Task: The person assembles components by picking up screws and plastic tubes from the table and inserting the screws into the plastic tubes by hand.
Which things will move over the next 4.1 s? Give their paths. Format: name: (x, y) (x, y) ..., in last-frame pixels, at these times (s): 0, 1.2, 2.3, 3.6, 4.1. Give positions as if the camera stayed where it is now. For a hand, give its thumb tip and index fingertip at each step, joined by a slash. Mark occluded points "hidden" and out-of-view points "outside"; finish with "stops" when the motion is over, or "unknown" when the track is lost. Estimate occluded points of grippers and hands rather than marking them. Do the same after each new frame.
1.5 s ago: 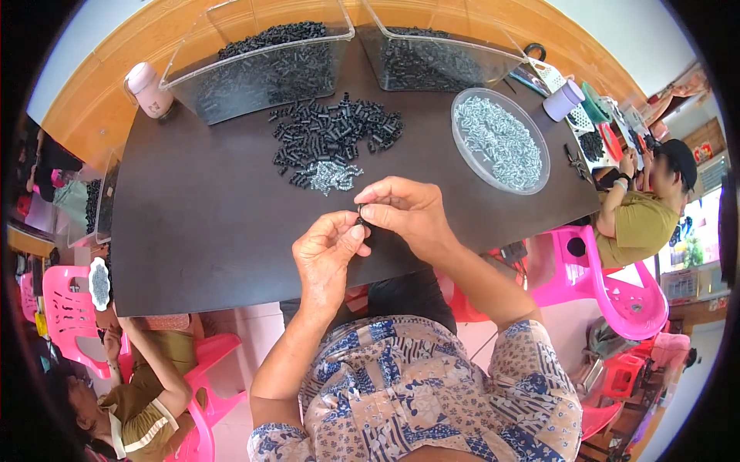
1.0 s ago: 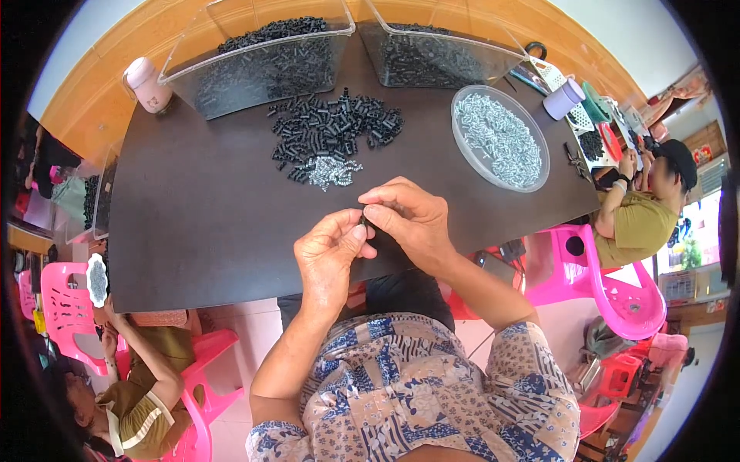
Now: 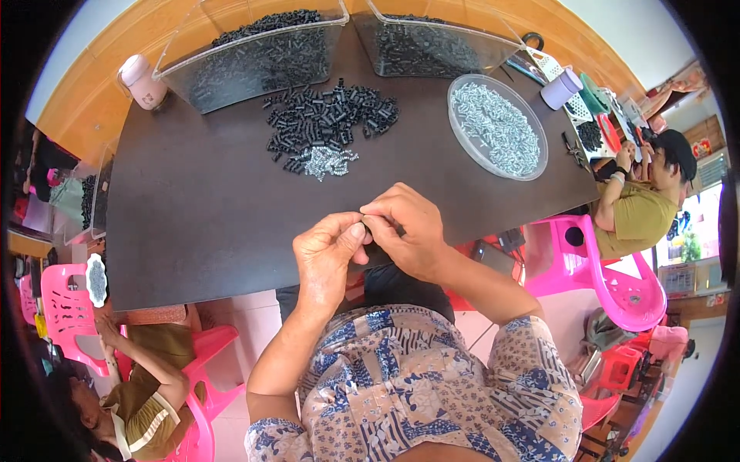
left hand: (361, 226)/(366, 216) (354, 222)/(362, 218) (355, 219)/(365, 226) (344, 147)/(344, 139) (335, 175)/(338, 142)
right hand: (373, 217)/(373, 209) (372, 236)/(369, 207) (371, 235)/(365, 213) (372, 132)/(368, 124) (350, 165)/(352, 169)

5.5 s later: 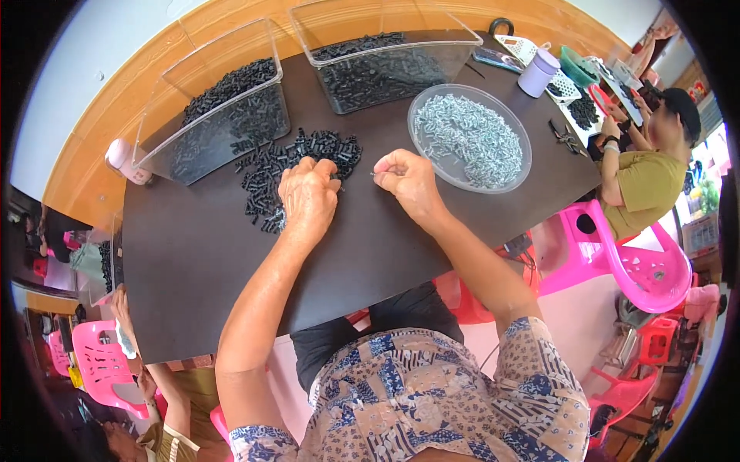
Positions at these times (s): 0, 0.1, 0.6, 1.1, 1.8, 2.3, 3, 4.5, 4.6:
black plastic tube: hidden hidden hidden hidden (328, 241) (327, 251) (326, 265) (334, 259) (334, 259)
small silver screw: (373, 174) (373, 172) (373, 177) (364, 186) (329, 236) hidden hidden hidden hidden
left hand: (333, 181)/(331, 170) (324, 175)/(327, 166) (326, 181)/(333, 174) (322, 194)/(324, 186) (324, 243)/(323, 234) (315, 250)/(319, 238) (330, 267)/(335, 254) stops
right hand: (379, 176)/(379, 171) (379, 175)/(378, 170) (377, 179)/(374, 174) (369, 189)/(365, 183) (339, 236)/(330, 220) (310, 259)/(299, 233) (233, 216)/(231, 210) (362, 175)/(358, 164) (358, 177)/(354, 166)

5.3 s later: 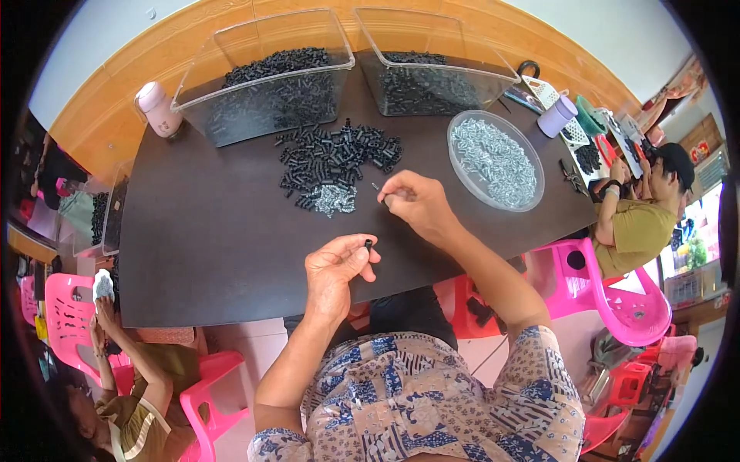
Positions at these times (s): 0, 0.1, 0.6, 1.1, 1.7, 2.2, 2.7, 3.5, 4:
small black plastic cap: (383, 202) (383, 210) (381, 238) (379, 248) hidden hidden hidden hidden hidden
left hand: (369, 249)/(372, 238) (370, 249)/(373, 238) (371, 250)/(372, 238) (375, 257)/(376, 246) (375, 254)/(377, 246) (374, 253)/(372, 246) (369, 251)/(369, 242) (365, 247)/(368, 242) (369, 258)/(375, 254)
right hand: (389, 199)/(387, 195) (389, 212)/(385, 205) (387, 226)/(384, 228) (383, 242)/(383, 240) (380, 246)/(381, 241) (381, 241)/(378, 234) (378, 242)/(379, 236) (374, 261)/(372, 236) (379, 261)/(377, 237)

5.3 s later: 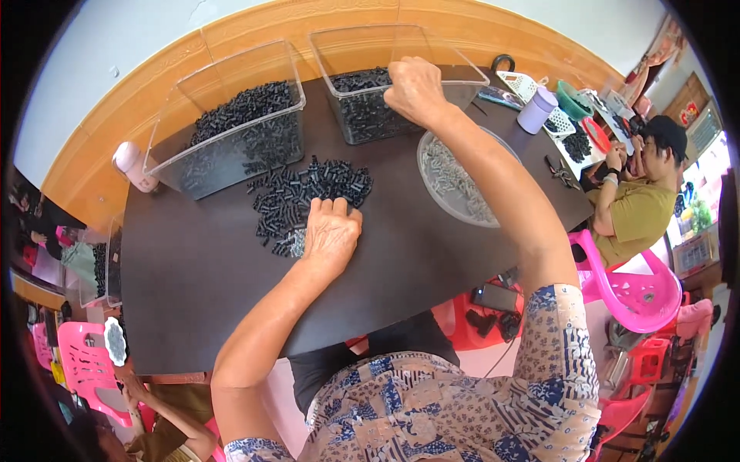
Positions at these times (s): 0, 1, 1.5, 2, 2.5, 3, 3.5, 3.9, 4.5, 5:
black plastic tube: hidden hidden hidden hidden hidden (338, 267) (332, 278) (332, 282) (332, 286) (333, 290)
small silver screw: hidden hidden (373, 219) (379, 216) (378, 218) (347, 264) hidden hidden hidden hidden
left hand: (349, 226)/(349, 223) (350, 226)/(354, 217) (361, 224)/(359, 216) (355, 196)/(346, 194) (329, 216)/(335, 216) (343, 275)/(337, 263) (340, 286)/(333, 279) (332, 288)/(329, 281) unknown
right hand: (398, 83)/(402, 80) (374, 223)/(375, 231) (375, 218)/(376, 225) (378, 211)/(377, 217) (377, 214)/(376, 219) (355, 255)/(355, 256) (342, 279)/(341, 276) (352, 307)/(326, 279) (356, 208)/(351, 203) (373, 172)/(368, 167)

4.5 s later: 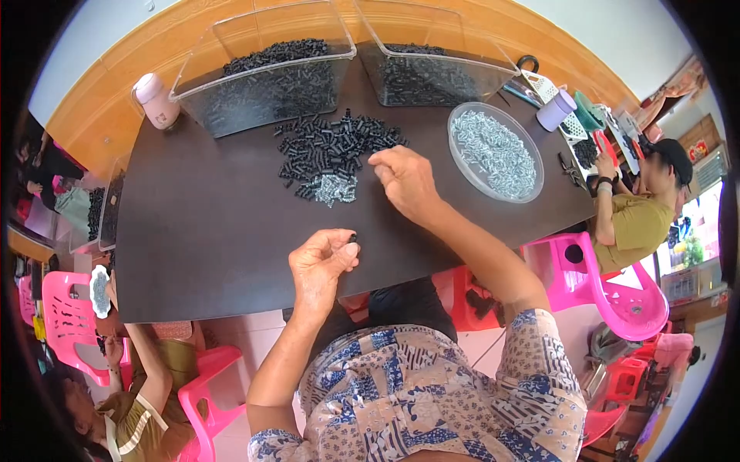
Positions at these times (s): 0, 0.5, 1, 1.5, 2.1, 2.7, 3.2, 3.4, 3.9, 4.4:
black plastic tube: (353, 237) (352, 241) (351, 241) (352, 242) (352, 241) (362, 241) (369, 249) (374, 254) (366, 251) (363, 250)
small black plastic cap: hidden hidden hidden hidden hidden (371, 215) (370, 241) (376, 247) (379, 234) (366, 240)
right hand: (382, 165)/(378, 159) (400, 135)/(396, 130) (404, 145)/(400, 139) (418, 146)/(414, 139) (408, 145)/(407, 140) (380, 214)/(374, 209) (380, 239)/(376, 231) (381, 245)/(379, 238) (388, 235)/(381, 226) (376, 239)/(371, 229)

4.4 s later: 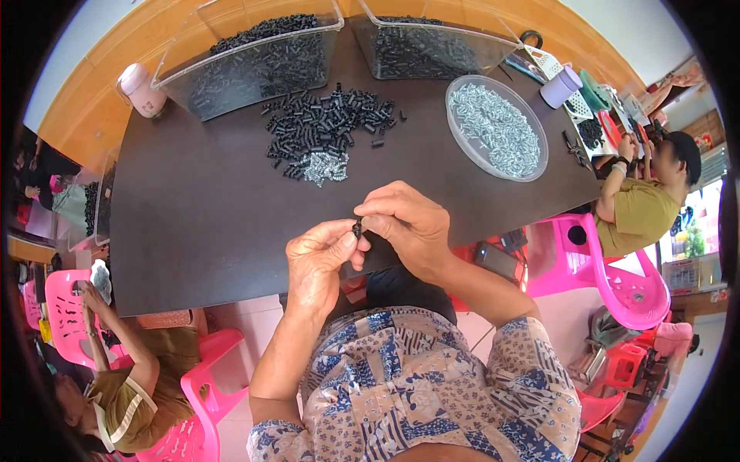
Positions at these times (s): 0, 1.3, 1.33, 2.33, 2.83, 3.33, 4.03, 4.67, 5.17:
black plastic tube: (356, 231) (362, 237) (363, 236) (363, 238) (367, 218) hidden hidden hidden hidden
black plastic tube: (377, 144) (377, 144) (377, 144) (377, 144) (377, 144) (377, 144) (362, 175) (348, 205) (340, 219)
left hand: (354, 236)/(357, 225) (356, 235)/(363, 232) (357, 235)/(364, 233) (353, 239)/(369, 242) (357, 231)/(367, 226) (347, 217)/(346, 208) (351, 205)/(350, 195) (350, 211)/(342, 198) (338, 224)/(336, 213)
right hand: (369, 219)/(363, 209) (372, 230)/(367, 220) (373, 231)/(367, 221) (369, 241)/(364, 221) (376, 221)/(370, 195) (455, 14)/(460, 8) (371, 160)/(373, 154) (364, 208)/(355, 201) (348, 180)/(347, 173)

